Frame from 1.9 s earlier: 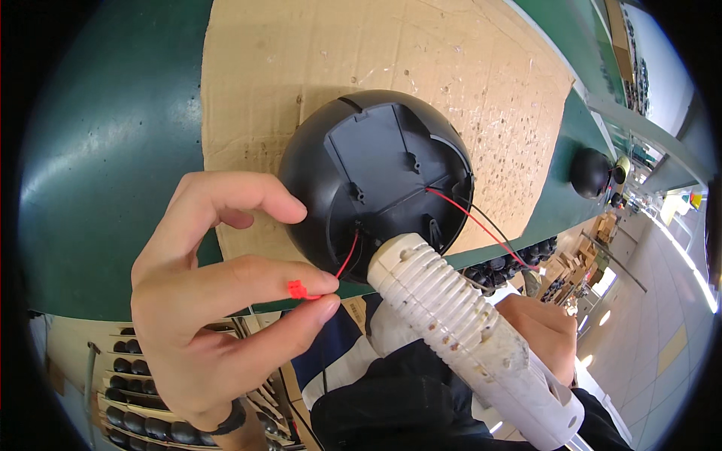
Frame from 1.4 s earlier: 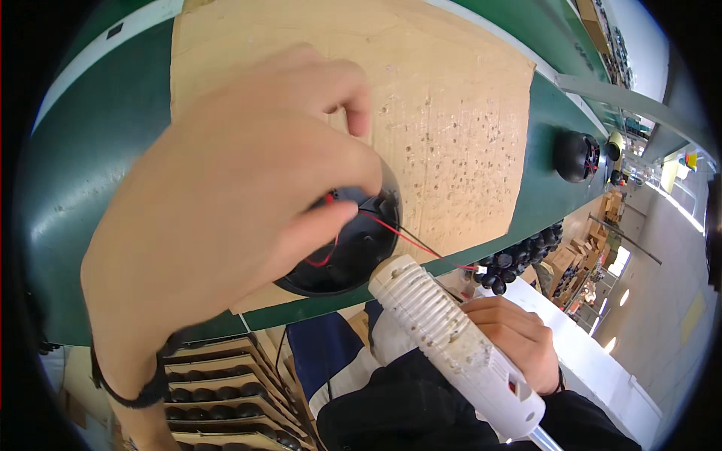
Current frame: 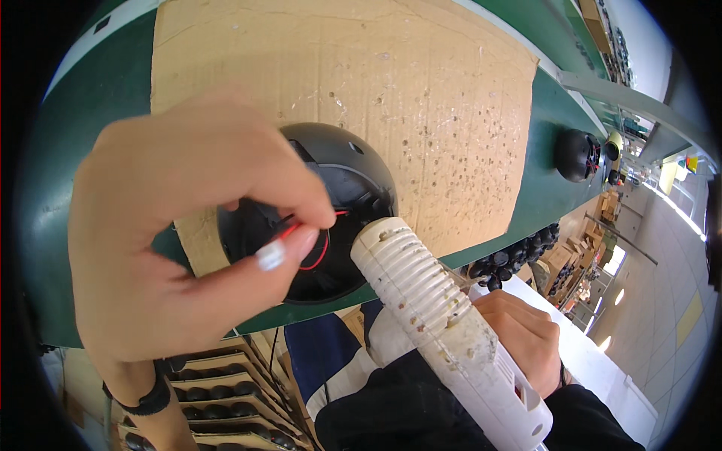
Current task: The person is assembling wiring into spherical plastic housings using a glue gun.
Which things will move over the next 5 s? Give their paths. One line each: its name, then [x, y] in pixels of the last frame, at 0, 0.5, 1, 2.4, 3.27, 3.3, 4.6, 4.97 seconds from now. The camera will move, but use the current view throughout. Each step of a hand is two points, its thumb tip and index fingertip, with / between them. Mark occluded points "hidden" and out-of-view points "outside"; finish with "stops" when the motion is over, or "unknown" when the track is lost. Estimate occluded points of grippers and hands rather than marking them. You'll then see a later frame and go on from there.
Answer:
white hot glue gun: [451, 333] [465, 329] [528, 301] [494, 161] [451, 333] [451, 332] [461, 351] [490, 327]
black spherical housing with wires: [309, 212] [309, 212] [266, 233] [37, 258] stops
black spherical housing with wires: hidden hidden hidden [366, 217] [390, 210] stops
left hand: [262, 233]/[286, 217] [250, 267]/[288, 221] [295, 307]/[204, 169] [377, 285]/[366, 249] [390, 168]/[391, 157] [388, 166]/[389, 156] [332, 304]/[336, 263] [456, 208]/[447, 192]
right hand: [463, 357]/[469, 329] [472, 358]/[479, 326] [546, 357]/[540, 314] [489, 234]/[483, 193] [465, 352]/[465, 325] [466, 351]/[465, 324] [474, 366]/[473, 336] [490, 356]/[493, 323]

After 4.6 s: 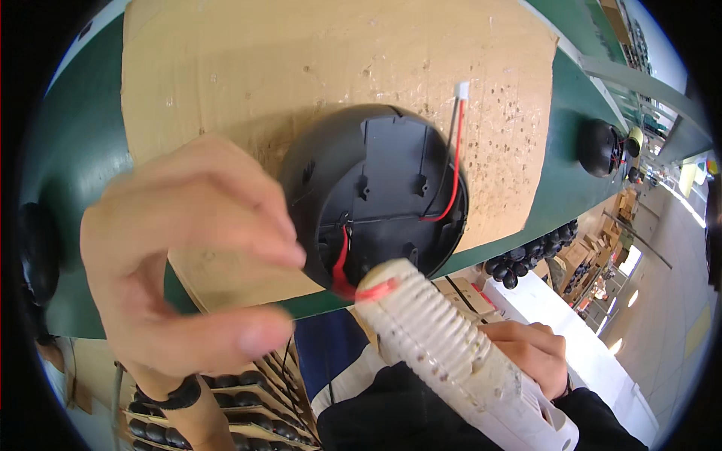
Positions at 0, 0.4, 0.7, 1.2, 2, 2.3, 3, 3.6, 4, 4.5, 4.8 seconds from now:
white hot glue gun: [463, 363] [498, 338] [496, 339] [501, 347] [508, 342] [541, 346] [500, 136] [469, 133] hidden hidden hidden
black spherical housing with wires: [372, 200] [372, 200] [372, 200] [372, 200] [372, 200] [411, 190] [117, 333] [129, 315] outside outside outside
left hand: [278, 318]/[284, 269] [455, 199]/[446, 178] [490, 170]/[474, 160] [475, 182]/[469, 166] [336, 187]/[368, 115] [362, 314]/[349, 112] [147, 337]/[99, 351] [169, 322]/[109, 327] outside outside outside
right hand: [474, 384]/[475, 350] [495, 372]/[501, 335] [490, 376]/[501, 337] [497, 382]/[505, 346] [499, 379]/[506, 346] [536, 383]/[540, 339] [475, 178]/[503, 140] unknown

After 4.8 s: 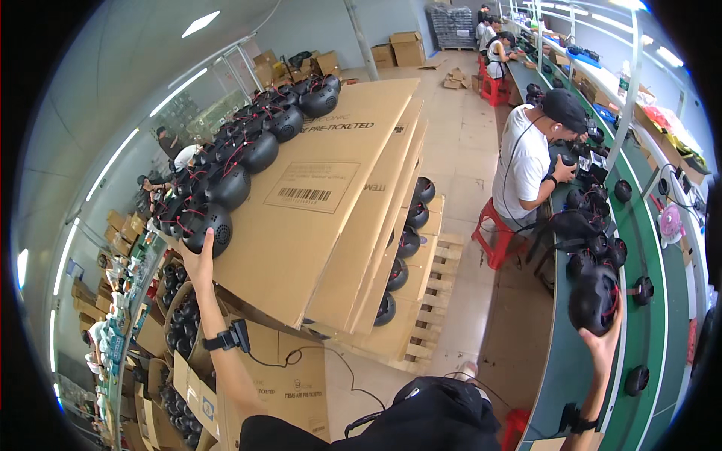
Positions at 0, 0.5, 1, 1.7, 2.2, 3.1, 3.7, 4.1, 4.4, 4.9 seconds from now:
black spherical housing with wires: [593, 300] [378, 113] [357, 90] [356, 90] [349, 88] [357, 84] [357, 84] [357, 84] hidden hidden
left hand: [209, 230]/[184, 232] [203, 260]/[175, 246] [287, 144]/[274, 129] [314, 122]/[320, 102] [357, 157]/[346, 138] [351, 159]/[349, 136] [307, 251]/[302, 221] [320, 356]/[312, 335] [461, 417]/[476, 408] [535, 393]/[540, 391]
right hand: [579, 332]/[616, 291] [389, 137]/[398, 92] [355, 105]/[370, 78] [354, 101]/[375, 81] [349, 96]/[362, 80] [407, 247]/[398, 242] [441, 274]/[440, 279] [486, 326]/[483, 336] [490, 366]/[459, 362] outside

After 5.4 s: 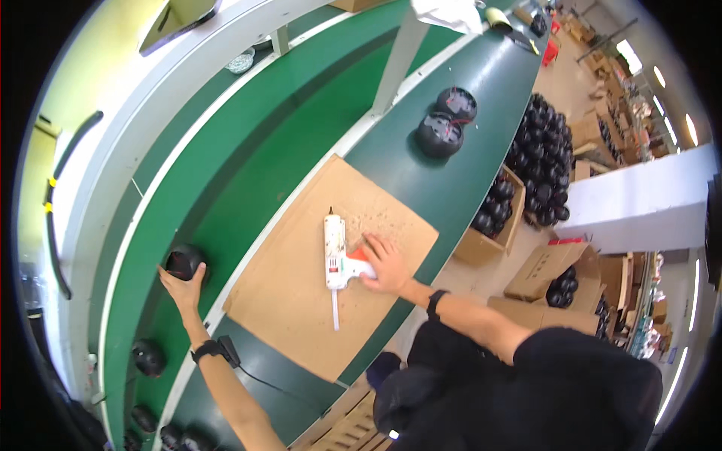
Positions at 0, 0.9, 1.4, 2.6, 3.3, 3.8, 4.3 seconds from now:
white hot glue gun: [336, 251] [352, 236] [433, 289] [415, 322] [418, 319] [418, 319] [403, 330]
black spherical housing with wires: [185, 263] [306, 334] stops
left hand: [202, 265]/[159, 263] [319, 341]/[296, 338] [300, 352]/[292, 348] [298, 337]/[294, 337] [301, 366]/[295, 362] [293, 366]/[290, 361] [296, 331]/[295, 322]
right hand: [365, 273]/[365, 243] [380, 257]/[368, 233] [410, 336]/[399, 318] [383, 366]/[367, 350] [372, 363]/[377, 348] [370, 364]/[371, 345] [376, 351]/[363, 337]

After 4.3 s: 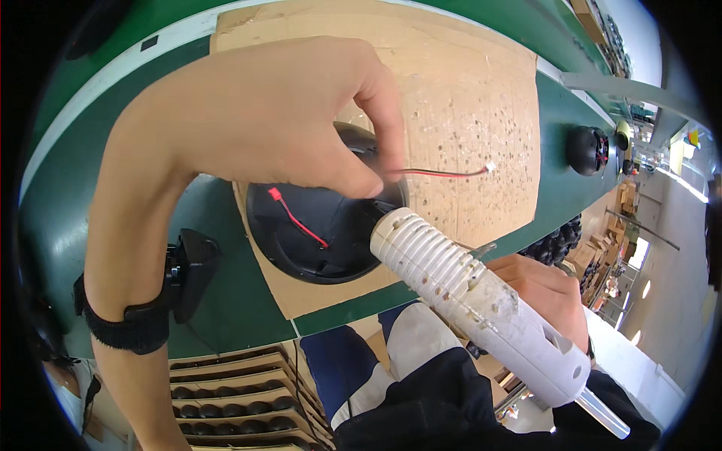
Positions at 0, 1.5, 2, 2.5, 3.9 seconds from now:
white hot glue gun: [479, 304] [476, 291] [474, 292] [499, 268] [478, 99]
black spherical housing with wires: [327, 203] [327, 203] [327, 203] [316, 213] [71, 287]
left hand: [346, 183]/[357, 163] [332, 152]/[330, 141] [295, 176]/[297, 159] [327, 291]/[267, 153] [395, 287]/[324, 245]
right hand: [484, 328]/[479, 292] [484, 323]/[489, 295] [480, 324]/[486, 297] [520, 321]/[515, 272] [484, 164]/[463, 126]

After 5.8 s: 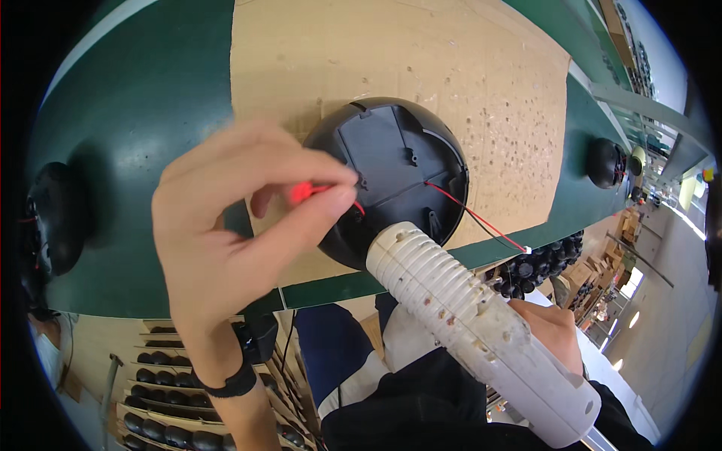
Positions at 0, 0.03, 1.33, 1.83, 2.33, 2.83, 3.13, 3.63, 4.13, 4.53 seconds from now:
white hot glue gun: [479, 329] [480, 329] [469, 343] [481, 329] [494, 329] [499, 327] [502, 331] [509, 330] [530, 109] [441, 91]
black spherical housing with wires: [384, 184] [384, 184] [421, 186] [421, 178] [421, 178] [421, 178] [421, 178] [402, 183] [299, 252] [190, 413]
left hand: [321, 202]/[326, 178] [317, 210]/[321, 187] [411, 197]/[442, 177] [477, 162]/[478, 152] [485, 162]/[481, 147] [386, 191]/[369, 171] [391, 187]/[367, 168] [340, 297]/[382, 141] [330, 310]/[226, 237] [234, 421]/[172, 425]
right hand: [494, 365]/[491, 333] [494, 365]/[491, 333] [498, 373]/[498, 323] [502, 356]/[507, 311] [498, 363]/[510, 318] [503, 366]/[514, 322] [502, 365]/[509, 328] [520, 384]/[520, 341] [521, 157]/[545, 122] [421, 143]/[453, 78]

